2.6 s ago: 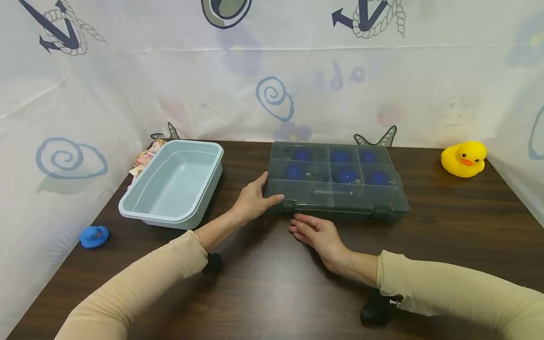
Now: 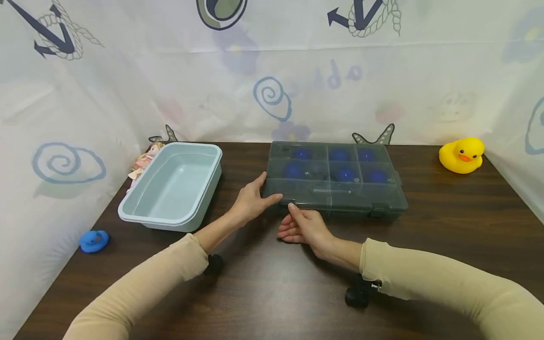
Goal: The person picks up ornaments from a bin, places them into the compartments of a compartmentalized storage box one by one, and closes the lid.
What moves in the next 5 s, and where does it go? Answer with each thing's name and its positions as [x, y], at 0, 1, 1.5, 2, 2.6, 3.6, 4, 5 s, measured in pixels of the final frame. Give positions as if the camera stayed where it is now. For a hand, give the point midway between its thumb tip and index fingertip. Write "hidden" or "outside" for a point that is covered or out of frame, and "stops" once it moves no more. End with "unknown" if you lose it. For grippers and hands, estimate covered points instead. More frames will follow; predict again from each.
left hand: [267, 183] [372, 195] [373, 200] [373, 201] [372, 200] [372, 200] [372, 200] [267, 132]
right hand: [279, 215] [367, 229] [378, 221] [376, 221] [376, 220] [371, 213] [370, 214] [388, 147]

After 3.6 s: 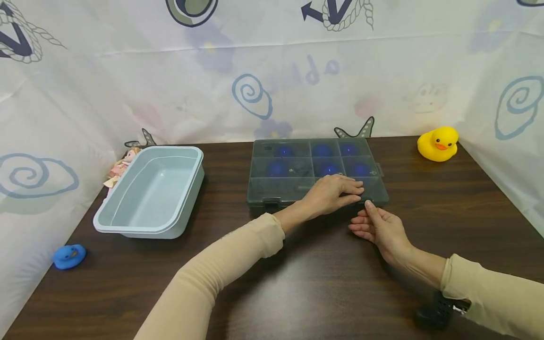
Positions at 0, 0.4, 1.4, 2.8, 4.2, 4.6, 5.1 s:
left hand: [354, 193] [355, 194] [247, 131] [244, 134] [261, 194] [261, 204] [261, 206]
right hand: [354, 207] [353, 208] [367, 140] [370, 142] [353, 200] [361, 203] [354, 203]

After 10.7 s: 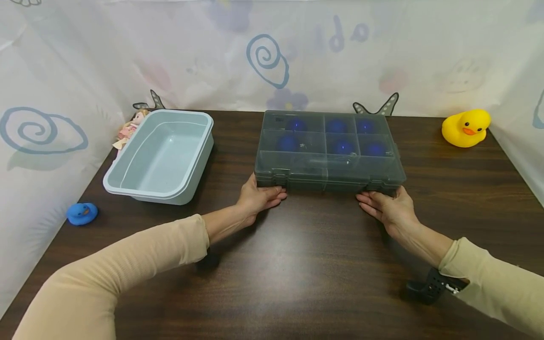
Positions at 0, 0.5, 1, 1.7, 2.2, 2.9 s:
right hand: [366, 188] [367, 188] [372, 185] [370, 186] [368, 186] [392, 179]

